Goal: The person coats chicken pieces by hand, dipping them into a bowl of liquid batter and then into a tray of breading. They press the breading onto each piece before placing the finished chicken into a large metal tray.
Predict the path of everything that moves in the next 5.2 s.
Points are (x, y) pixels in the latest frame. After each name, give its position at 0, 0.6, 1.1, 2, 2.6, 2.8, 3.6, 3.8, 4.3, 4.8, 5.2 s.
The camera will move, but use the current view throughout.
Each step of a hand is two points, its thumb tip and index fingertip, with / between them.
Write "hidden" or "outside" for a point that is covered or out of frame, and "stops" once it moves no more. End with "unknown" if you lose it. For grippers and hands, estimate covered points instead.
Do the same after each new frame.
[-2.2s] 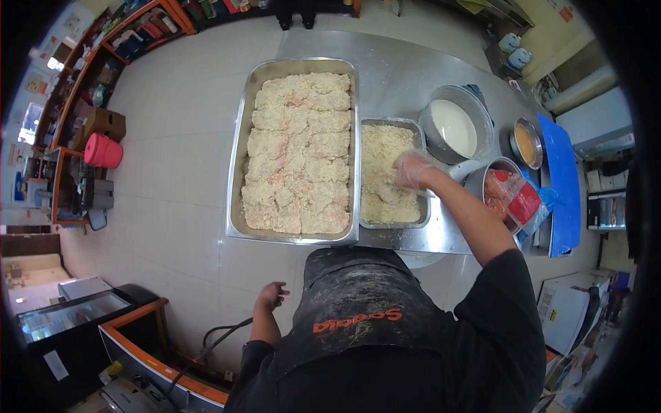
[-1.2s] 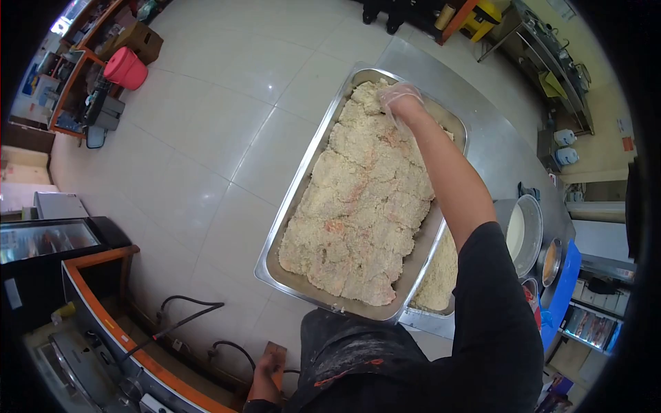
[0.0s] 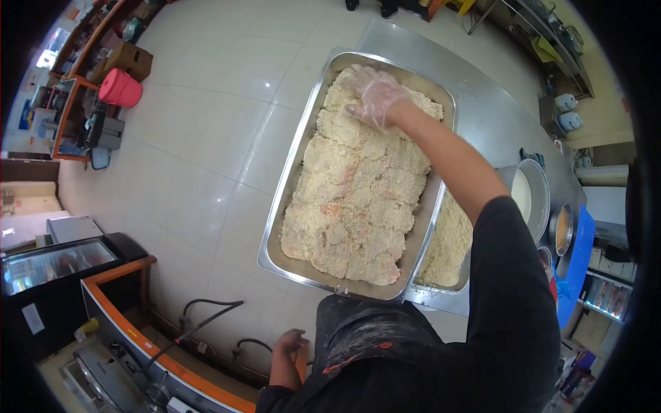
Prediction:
breaded chicken piece: (349, 93) (364, 89) stops
red and clear plastic bag: (540, 280) (540, 280) (540, 283) (543, 275) (551, 303) (552, 306) (578, 336) (578, 336) (578, 336) (578, 336) (569, 327)
raw chicken piece: hidden hidden hidden hidden hidden hidden (544, 303) (544, 296) (533, 297) (526, 300) (516, 298)
left hand: (301, 337)/(306, 333) (311, 344)/(317, 336) (357, 331)/(359, 322) (401, 383)/(397, 376) (384, 357)/(385, 351) (397, 353)/(392, 350) (555, 322)/(553, 314) (558, 317)/(553, 313) (549, 320)/(545, 315) (551, 314)/(546, 315) (555, 307)/(550, 291)
right hand: (352, 107)/(355, 78) (581, 264)/(572, 225) (548, 319)/(548, 316) (536, 286)/(536, 276) (541, 312)/(543, 293) (539, 312)/(541, 293) (555, 337)/(557, 324) (561, 319)/(560, 311) (560, 306)/(558, 299) (554, 304)/(553, 297) (544, 300)/(543, 295)

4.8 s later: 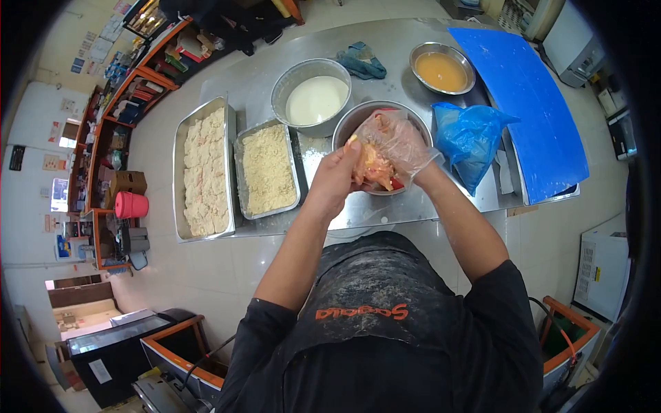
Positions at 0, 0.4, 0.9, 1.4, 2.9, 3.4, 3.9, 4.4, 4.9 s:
red and clear plastic bag: (380, 117) (368, 128) (369, 137) (362, 121) (377, 125) (371, 114) (378, 129) stops
raw chicken piece: (373, 165) (386, 173) (361, 178) stops
left hand: (357, 146)/(367, 154) (374, 134)/(355, 128) (369, 101)/(364, 96) (365, 131)/(351, 104) (313, 301)/(314, 302) (322, 322)/(325, 326) (321, 317)/(322, 317) (324, 323)/(328, 326) (320, 319)/(324, 320)
right hand: (371, 133)/(370, 129) (384, 144)/(388, 141) (384, 126)/(379, 125) (360, 141)/(359, 128) (361, 148)/(369, 137) (354, 148)/(359, 142) (366, 145)/(370, 140) (355, 152)/(358, 144) (370, 148)/(366, 139)

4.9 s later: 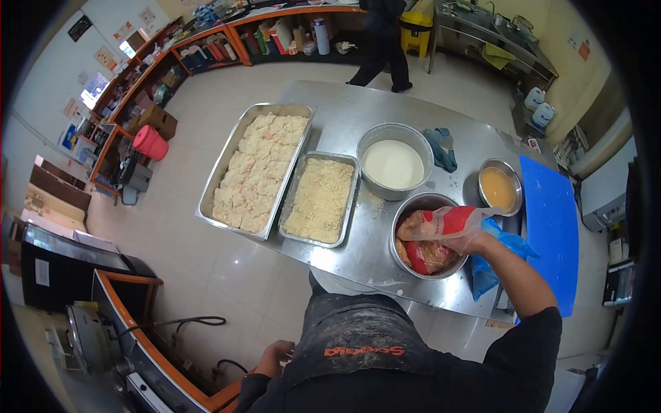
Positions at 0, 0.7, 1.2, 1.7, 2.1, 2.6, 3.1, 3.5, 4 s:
red and clear plastic bag: (444, 222) (444, 203) (432, 195) stops
chicken fillet piece: hidden hidden (447, 244) (447, 244) (447, 244) (427, 233) (388, 212) (385, 196) (408, 221)
left hand: (294, 349)/(296, 351) (302, 320)/(304, 315) (311, 316)/(313, 310) (302, 320)/(305, 320) (299, 324)/(300, 326) (292, 334)/(290, 335) (259, 323)/(263, 317) (248, 297)/(253, 297) (239, 282)/(243, 284)
right hand: (435, 237)/(433, 228) (450, 226)/(447, 219) (453, 247)/(443, 240) (444, 234)/(447, 226) (446, 252)/(447, 245) (441, 243)/(445, 243) (442, 237)/(448, 236) (445, 232)/(449, 236) (447, 240)/(450, 245)

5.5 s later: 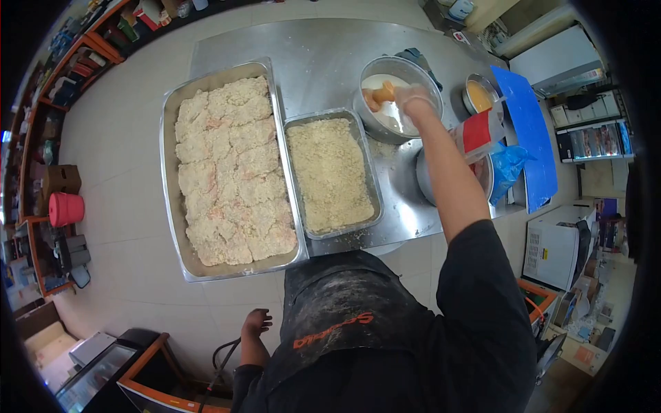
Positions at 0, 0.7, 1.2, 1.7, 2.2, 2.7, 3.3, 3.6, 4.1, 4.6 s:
chicken fillet piece: (379, 96) (394, 98) (389, 106) (404, 86) (405, 100) (405, 97) (384, 123) (325, 176) stops
left hand: (265, 312)/(269, 310) (259, 312)/(262, 310) (268, 326)/(271, 323) (264, 319)/(267, 315) (266, 323)/(270, 320) (264, 317)/(268, 314) (270, 322)/(274, 321) (264, 316)/(267, 314) stops
right hand: (400, 91)/(406, 92) (399, 84)/(406, 86) (391, 106)/(398, 102) (417, 66)/(427, 66) (409, 82)/(424, 76) (410, 79)/(427, 74) (400, 111)/(414, 102) (339, 143)/(343, 136) (330, 217)/(347, 192) (339, 168)/(327, 143)

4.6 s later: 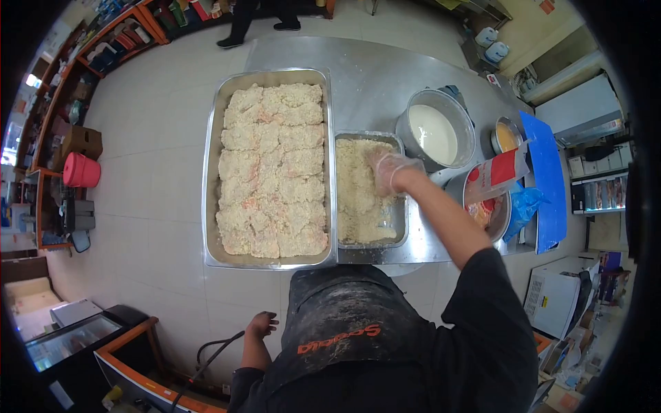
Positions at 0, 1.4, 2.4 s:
right hand: (379, 183)/(372, 158) (385, 186)/(384, 173) (366, 192)/(376, 172)

